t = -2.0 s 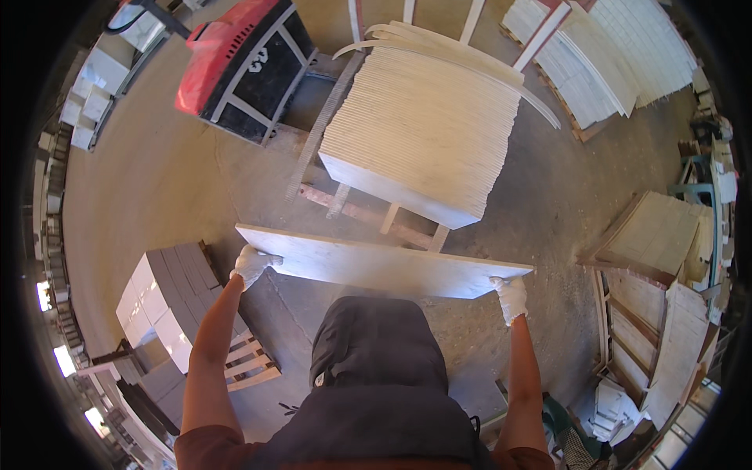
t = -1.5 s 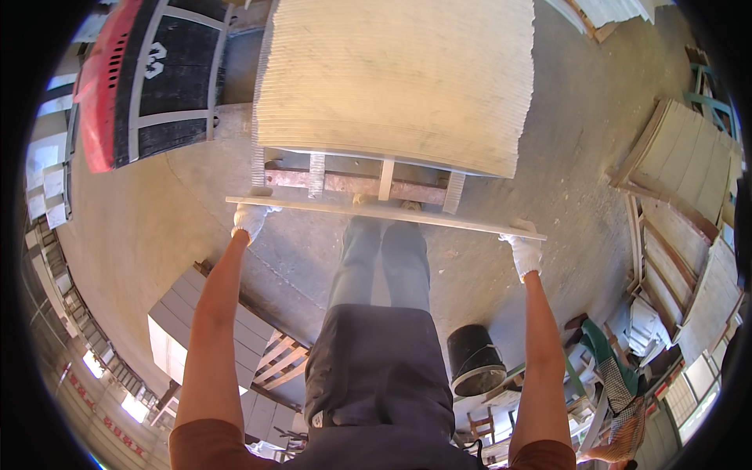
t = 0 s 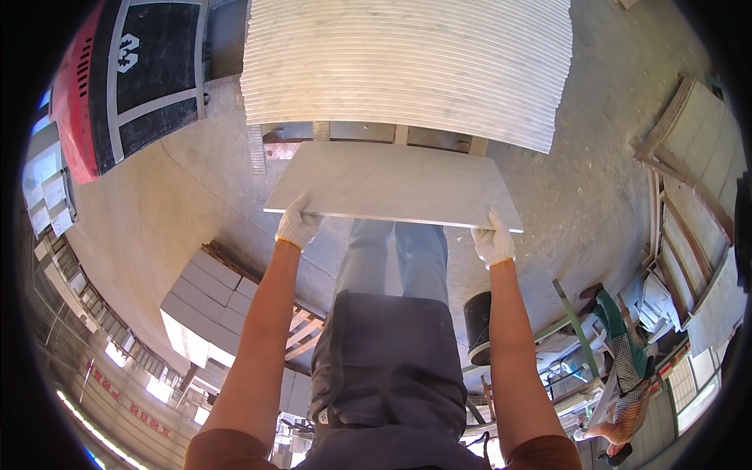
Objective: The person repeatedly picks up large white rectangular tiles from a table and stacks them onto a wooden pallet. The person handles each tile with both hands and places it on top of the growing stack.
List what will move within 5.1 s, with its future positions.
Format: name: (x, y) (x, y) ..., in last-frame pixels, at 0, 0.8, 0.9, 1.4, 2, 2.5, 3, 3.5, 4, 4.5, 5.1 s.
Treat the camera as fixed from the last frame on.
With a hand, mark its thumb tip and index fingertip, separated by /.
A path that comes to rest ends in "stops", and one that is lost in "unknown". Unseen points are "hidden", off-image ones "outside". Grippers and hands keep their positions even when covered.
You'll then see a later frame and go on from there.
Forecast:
white marble tile: (394, 182) (394, 155) (394, 156) (396, 137) (390, 137) stops
white marble tile: hidden hidden hidden hidden (559, 406) (559, 406) (559, 406) (559, 406) (558, 407) (553, 411) (544, 412)
left hand: (304, 194)/(305, 189) (298, 158)/(298, 153) (298, 159)/(297, 154) (294, 131)/(305, 127) (312, 256)/(314, 237) (331, 262)/(335, 247) (510, 388)/(525, 374) (566, 404)/(579, 401) (569, 401)/(582, 395) (554, 409)/(570, 400) (555, 414)/(554, 408)
right hand: (497, 207)/(489, 211) (498, 178)/(494, 172) (499, 177)/(496, 171) (511, 157)/(498, 150) (444, 350)/(439, 344) (402, 372)/(399, 364) (437, 395)/(436, 386) (503, 407)/(505, 400) (523, 418)/(525, 417) (526, 413)/(524, 402) (534, 418)/(538, 406)

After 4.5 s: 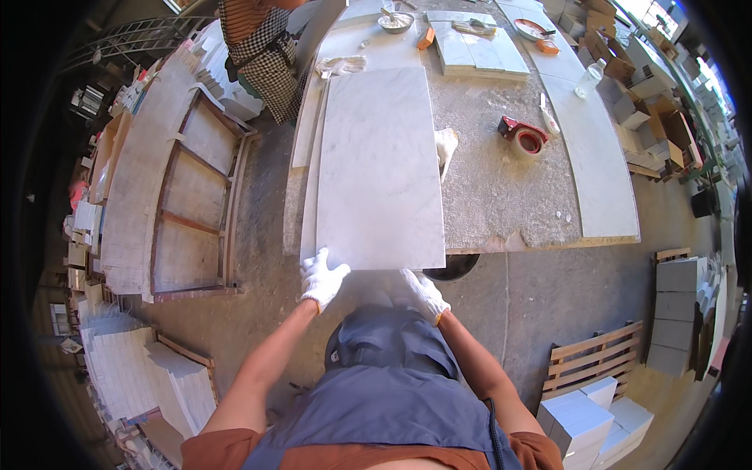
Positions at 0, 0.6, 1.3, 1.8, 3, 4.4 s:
white marble tile: (380, 164) (399, 165) (399, 172) (399, 175) (391, 202) outside
left hand: (348, 271)/(323, 250) (363, 197)/(370, 191) (386, 106)/(389, 92) (387, 72)/(379, 68) (365, 57)/(373, 61) outside
right hand: (399, 285)/(403, 280) (392, 265)/(378, 278) (386, 264)/(378, 285) (392, 274)/(385, 281) (430, 291)/(421, 302) outside

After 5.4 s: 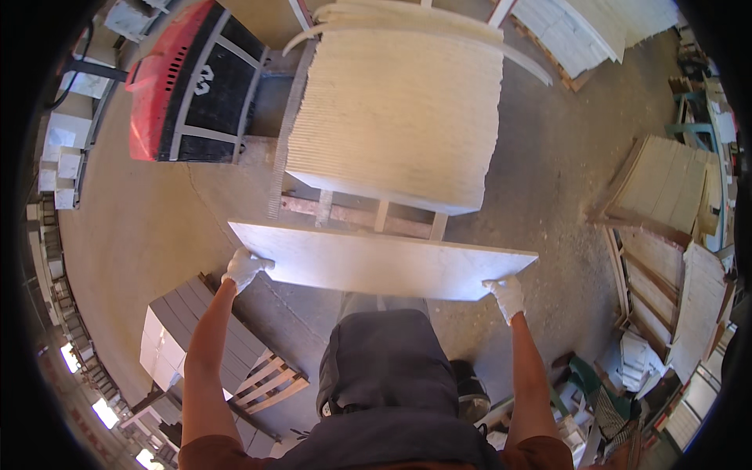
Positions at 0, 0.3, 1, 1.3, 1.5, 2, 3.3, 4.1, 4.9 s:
white marble tile: (378, 264) (383, 248) (383, 222) (379, 226) (376, 230) (383, 233) (383, 203) (378, 225) (378, 225)
left hand: (270, 266)/(262, 258) (291, 234)/(291, 223) (305, 200)/(306, 197) (302, 211)/(303, 206) (303, 221)/(308, 217) (325, 228)/(326, 225) (326, 190)/(330, 190) (284, 264)/(285, 257) (414, 333)/(410, 330)
right hand: (487, 285)/(497, 279) (474, 275)/(480, 271) (471, 240)/(472, 234) (486, 249)/(478, 244) (469, 247)/(460, 245) (459, 253)/(453, 253) (468, 214)/(453, 214) (422, 407)/(420, 403) (364, 413)/(365, 408)

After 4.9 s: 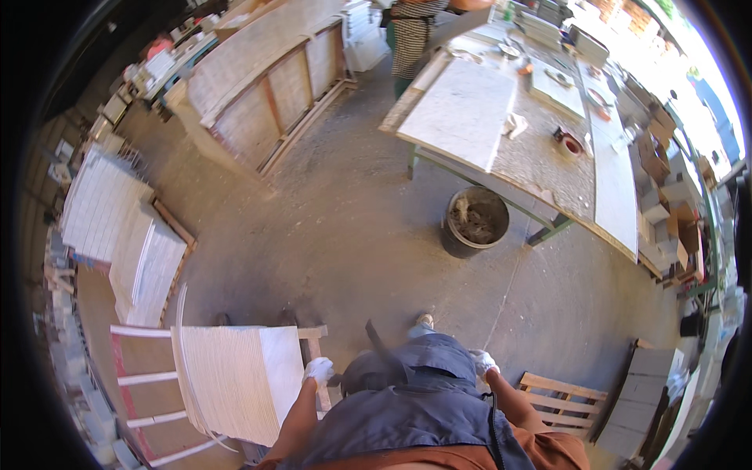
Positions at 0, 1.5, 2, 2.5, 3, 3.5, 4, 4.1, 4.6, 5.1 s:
white marble tile: (463, 112) (490, 113) (490, 114) (483, 121) (486, 128) (496, 111) (502, 111) (501, 113) (483, 133) (489, 204)
left hand: (331, 361)/(333, 363) (464, 165)/(447, 149) (466, 123)/(465, 123) (470, 77)/(468, 69) (471, 71)/(466, 70) (479, 47)/(476, 53) (498, 36)/(497, 46) (500, 36)/(498, 47) (491, 51)/(486, 60) (518, 99)/(511, 105)
right hand: (464, 358)/(465, 355) (460, 185)/(463, 174) (471, 158)/(452, 171) (481, 150)/(467, 172) (499, 147)/(484, 163) (506, 147)/(493, 161) (524, 168)/(517, 162) (528, 170)/(521, 166) (514, 189)/(503, 212) (467, 314)/(449, 311)

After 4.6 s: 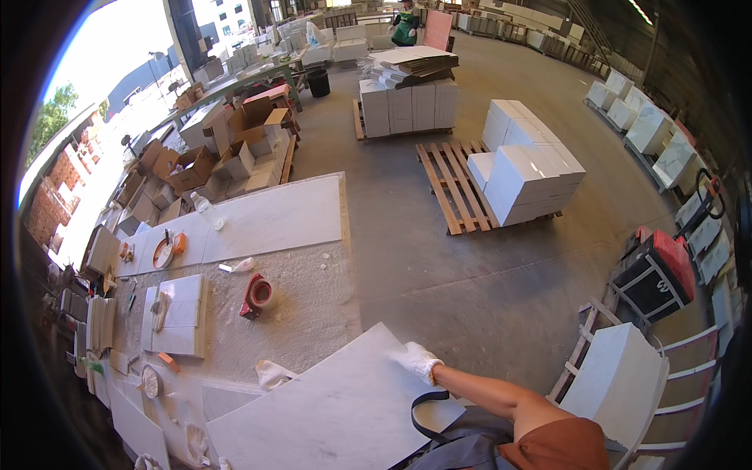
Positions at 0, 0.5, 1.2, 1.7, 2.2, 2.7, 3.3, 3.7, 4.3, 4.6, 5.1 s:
white marble tile: (335, 417) (455, 373) (598, 323) (613, 330) (607, 353) (591, 364) (588, 361) (596, 360) stops
left hand: (212, 445)/(224, 444) (306, 407)/(299, 406) (572, 252)/(564, 251) (607, 258)/(606, 256) (622, 294)/(622, 295) (611, 316)/(611, 319) (603, 319)/(602, 319) (620, 325)/(616, 329) stops
right hand: (387, 355)/(403, 351) (557, 322)/(547, 336) (637, 363)/(630, 379) (630, 391)/(625, 399) (597, 415)/(597, 419) (576, 419)/(575, 422) (582, 410)/(575, 412) (570, 413)/(567, 411) (576, 413)/(574, 412) stops

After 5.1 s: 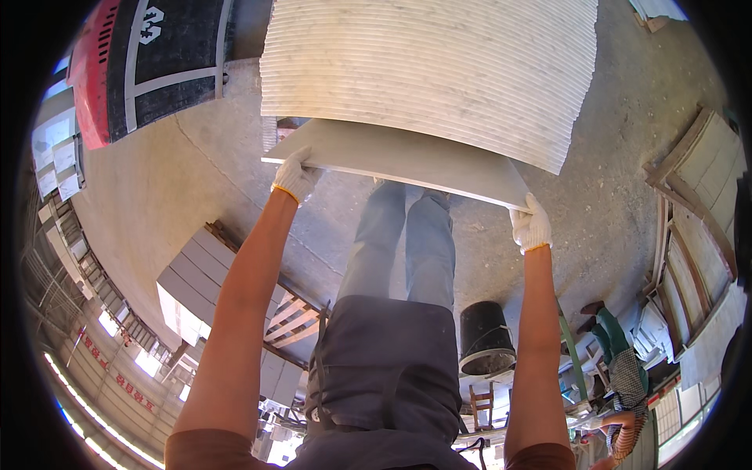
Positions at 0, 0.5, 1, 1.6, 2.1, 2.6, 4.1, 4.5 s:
white marble tile: (403, 157) (408, 158) (403, 158) (414, 153) (417, 138) (417, 138) hidden hidden
left hand: (307, 147)/(309, 143) (312, 147)/(312, 143) (306, 145)/(307, 140) (310, 132)/(318, 127) (336, 201)/(349, 191) (276, 252)/(267, 254) (561, 414)/(575, 410) (562, 412)/(575, 405)
right hand: (530, 195)/(526, 191) (533, 195)/(528, 190) (530, 192)/(525, 188) (551, 185)/(535, 181) (479, 266)/(477, 257) (386, 360)/(387, 354) (479, 425)/(478, 415) (504, 435)/(497, 426)

